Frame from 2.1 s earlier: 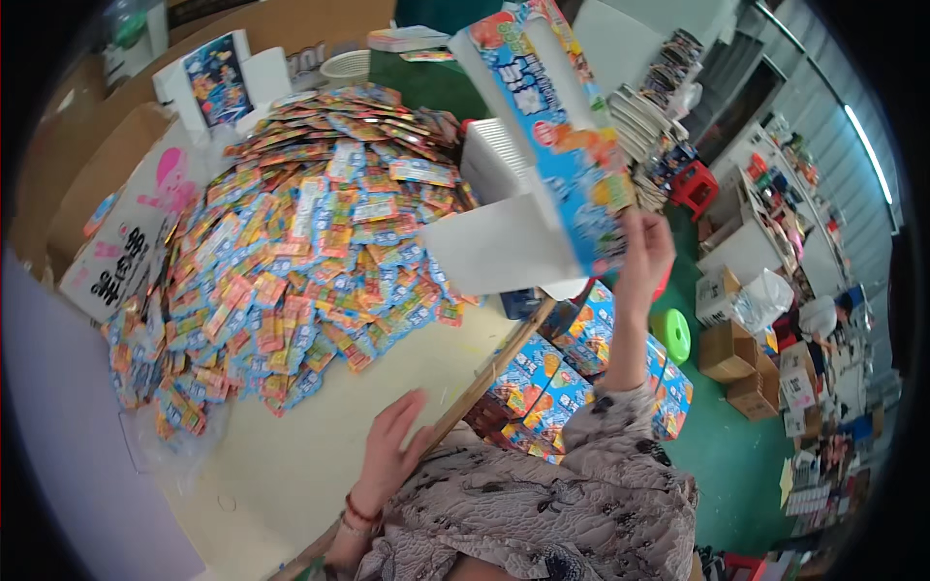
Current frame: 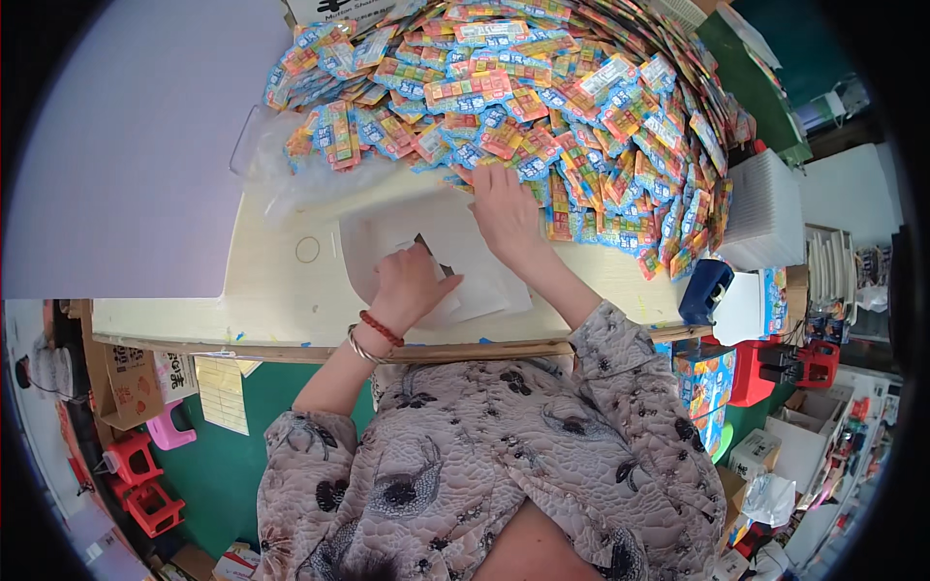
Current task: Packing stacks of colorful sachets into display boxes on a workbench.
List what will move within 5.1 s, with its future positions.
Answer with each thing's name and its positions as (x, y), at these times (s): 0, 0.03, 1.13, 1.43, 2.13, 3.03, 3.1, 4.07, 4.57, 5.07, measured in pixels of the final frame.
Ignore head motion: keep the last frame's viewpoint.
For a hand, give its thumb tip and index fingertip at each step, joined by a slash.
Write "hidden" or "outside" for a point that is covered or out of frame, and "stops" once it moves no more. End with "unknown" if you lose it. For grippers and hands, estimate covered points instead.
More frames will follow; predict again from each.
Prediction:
cardboard display box with lid: (429, 259) (429, 259) (422, 254) (374, 251) (351, 211) (341, 215) stops
left hand: (455, 274)/(418, 268) (458, 275)/(421, 266) (456, 307)/(425, 303) (424, 291)/(396, 291) (390, 251)/(376, 239) (511, 282)/(509, 269) (514, 287)/(512, 275) (524, 310)/(521, 300) (523, 315)/(523, 305) (532, 316)/(533, 308)
right hand: (482, 203)/(487, 190) (481, 199)/(486, 187) (408, 235)/(407, 232) (452, 254)/(451, 245) (780, 253)/(783, 248) (781, 248)/(779, 245) (781, 249)/(780, 246) (782, 250)/(781, 248) (782, 245)/(785, 247) (787, 224)/(787, 226)

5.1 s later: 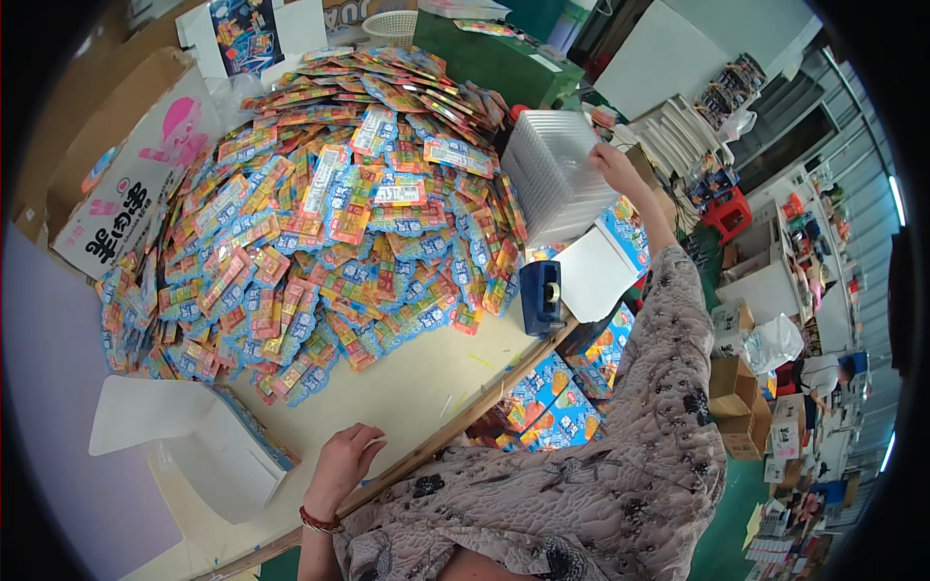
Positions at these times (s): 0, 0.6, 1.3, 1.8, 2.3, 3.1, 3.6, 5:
clear ribbed plastic tray: (570, 154) (524, 7) (183, 446) (232, 452) (233, 466) stops
left hand: (382, 446)/(379, 439) (369, 457)/(346, 430) (222, 463)/(180, 463) (282, 454)/(259, 438) (250, 453)/(225, 435) (380, 254)/(338, 214) (389, 355)/(351, 317) (360, 395)/(339, 368)
right hand: (589, 161)/(591, 162) (571, 22)/(565, 14) (178, 417)/(168, 413) (218, 416)/(200, 420) (406, 248)/(428, 188) unknown

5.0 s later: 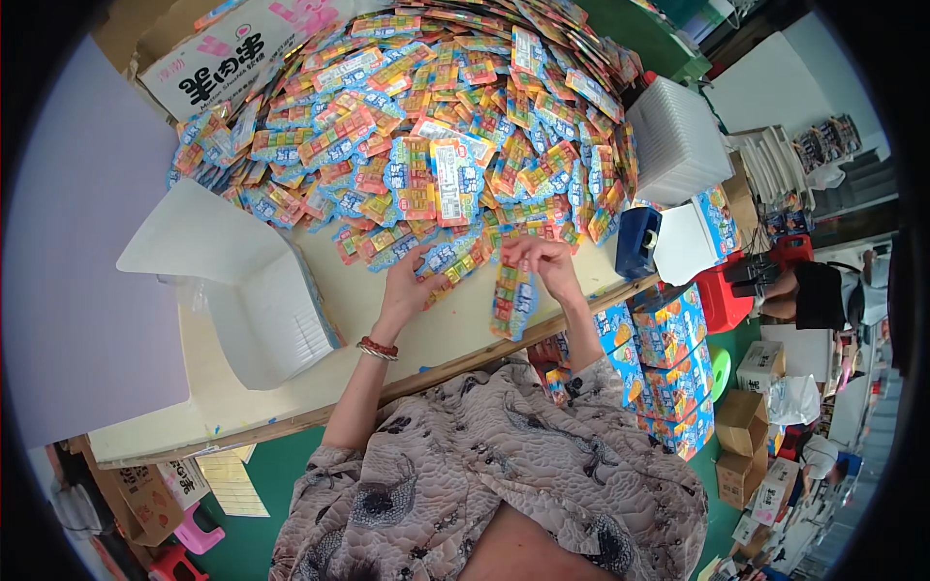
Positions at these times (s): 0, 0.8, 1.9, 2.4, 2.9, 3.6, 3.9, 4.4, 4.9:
stack of colorful sachets: (511, 295) (456, 294) (437, 293) (431, 295) (435, 302) (442, 320) (428, 311) stops
left hand: (446, 279)/(430, 249) (433, 284)/(428, 269) (421, 315)/(405, 286) (419, 318)/(398, 287) (419, 323)/(401, 293) (430, 346)/(411, 309) (418, 343)/(392, 307) (417, 334)/(404, 305) (422, 334)/(388, 284)
right hand: (520, 257)/(528, 265) (479, 299)/(468, 281) (431, 240)/(410, 228) (432, 239)/(418, 231) (521, 250)/(527, 220) (485, 266)/(487, 249) (472, 287)/(463, 279) (492, 162)/(475, 145) (453, 241)/(451, 246)

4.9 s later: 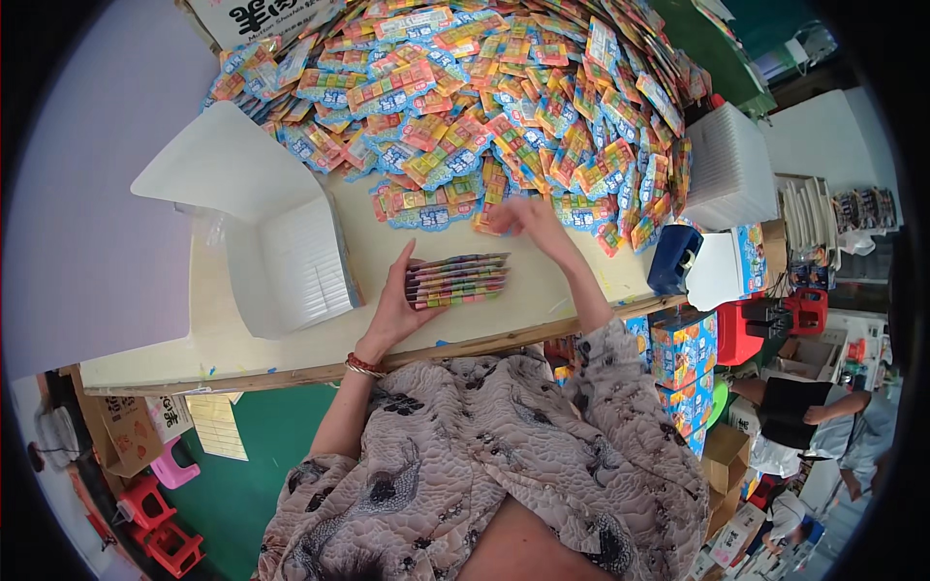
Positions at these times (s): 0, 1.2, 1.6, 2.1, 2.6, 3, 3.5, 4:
stack of colorful sachets: (455, 280) (455, 293) (464, 294) stops
left hand: (445, 306)/(419, 248) (441, 318)/(428, 272) (448, 317)/(442, 268) (454, 316)/(440, 243) (451, 328)/(440, 272) (449, 325)/(441, 267) (456, 325)/(428, 239) (451, 322)/(436, 250)
right hand: (495, 218)/(491, 221) (543, 207)/(542, 175) (524, 239)/(550, 209) (533, 258)/(526, 245) (574, 216)/(571, 202) (575, 214)/(572, 216) (495, 257)/(494, 249) (528, 162)/(551, 153)

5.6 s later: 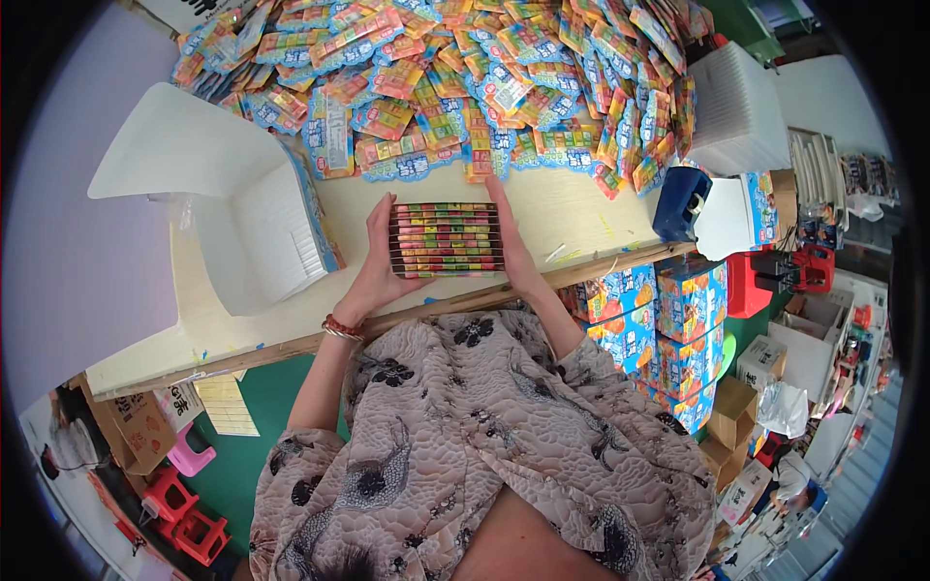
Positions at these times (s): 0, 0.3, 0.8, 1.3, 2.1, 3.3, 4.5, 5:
cardboard display box with lid: (247, 215) (247, 215) (247, 215) (247, 215) (247, 215) (247, 215) (247, 215) (274, 216)
stack of colorful sachets: (445, 240) (443, 240) (449, 237) (450, 250) (254, 251) (302, 249) (296, 245) (323, 244)
right hand: (514, 221)/(497, 176) (510, 220)/(484, 186) (496, 222)/(491, 185) (508, 217)/(493, 192) (299, 250)/(280, 205) (350, 248)/(351, 246) (345, 233)/(349, 232) (343, 201)/(346, 183)

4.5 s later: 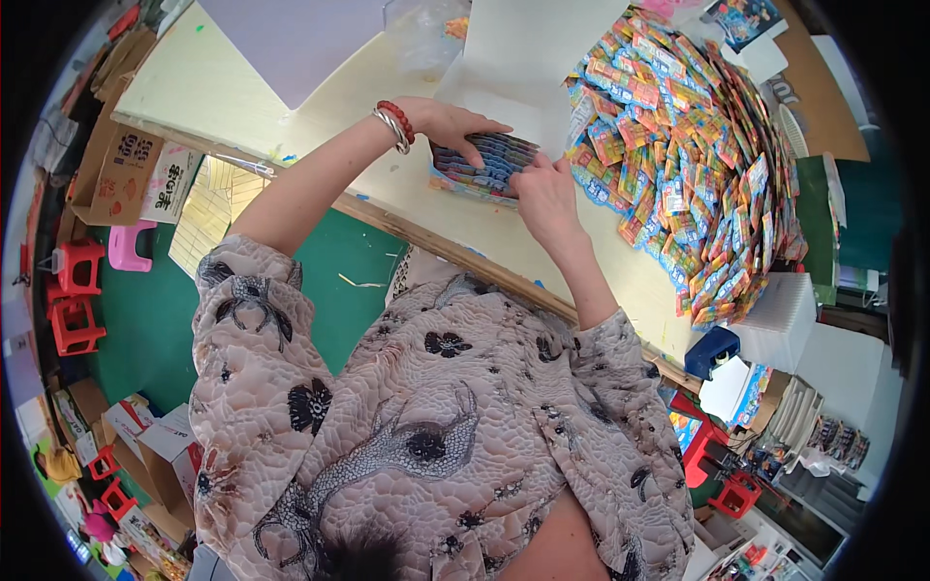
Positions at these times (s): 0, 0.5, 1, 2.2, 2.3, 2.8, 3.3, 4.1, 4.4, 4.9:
cardboard display box with lid: (497, 123) (497, 130) (482, 87) (489, 61) stops
clear ribbed plastic tray: (497, 131) (496, 143) (485, 96) (488, 77) stops
stack of colorful sachets: (482, 164) (504, 184) (493, 129) (491, 103) stops
bunch of colorful sachets: hidden hidden hidden outside outside outside (561, 5) (626, 241) (614, 238) (616, 224)
left hand: (480, 171)/(509, 130) (455, 228)/(510, 164) (448, 157)/(488, 97) (566, 241)/(578, 227) (564, 242)/(575, 227) (572, 231)/(575, 219) (564, 216)/(578, 203) (572, 245)/(592, 135) (558, 258)/(588, 183) (565, 238)/(573, 198)
right hand: (518, 193)/(520, 195) (538, 173)/(542, 164) (539, 123)/(538, 112) (505, 23)/outside (494, 23)/outside (483, 20)/outside (520, 37)/(515, 10) (648, 267)/(638, 232) (638, 263)/(634, 240) (633, 255)/(631, 238)

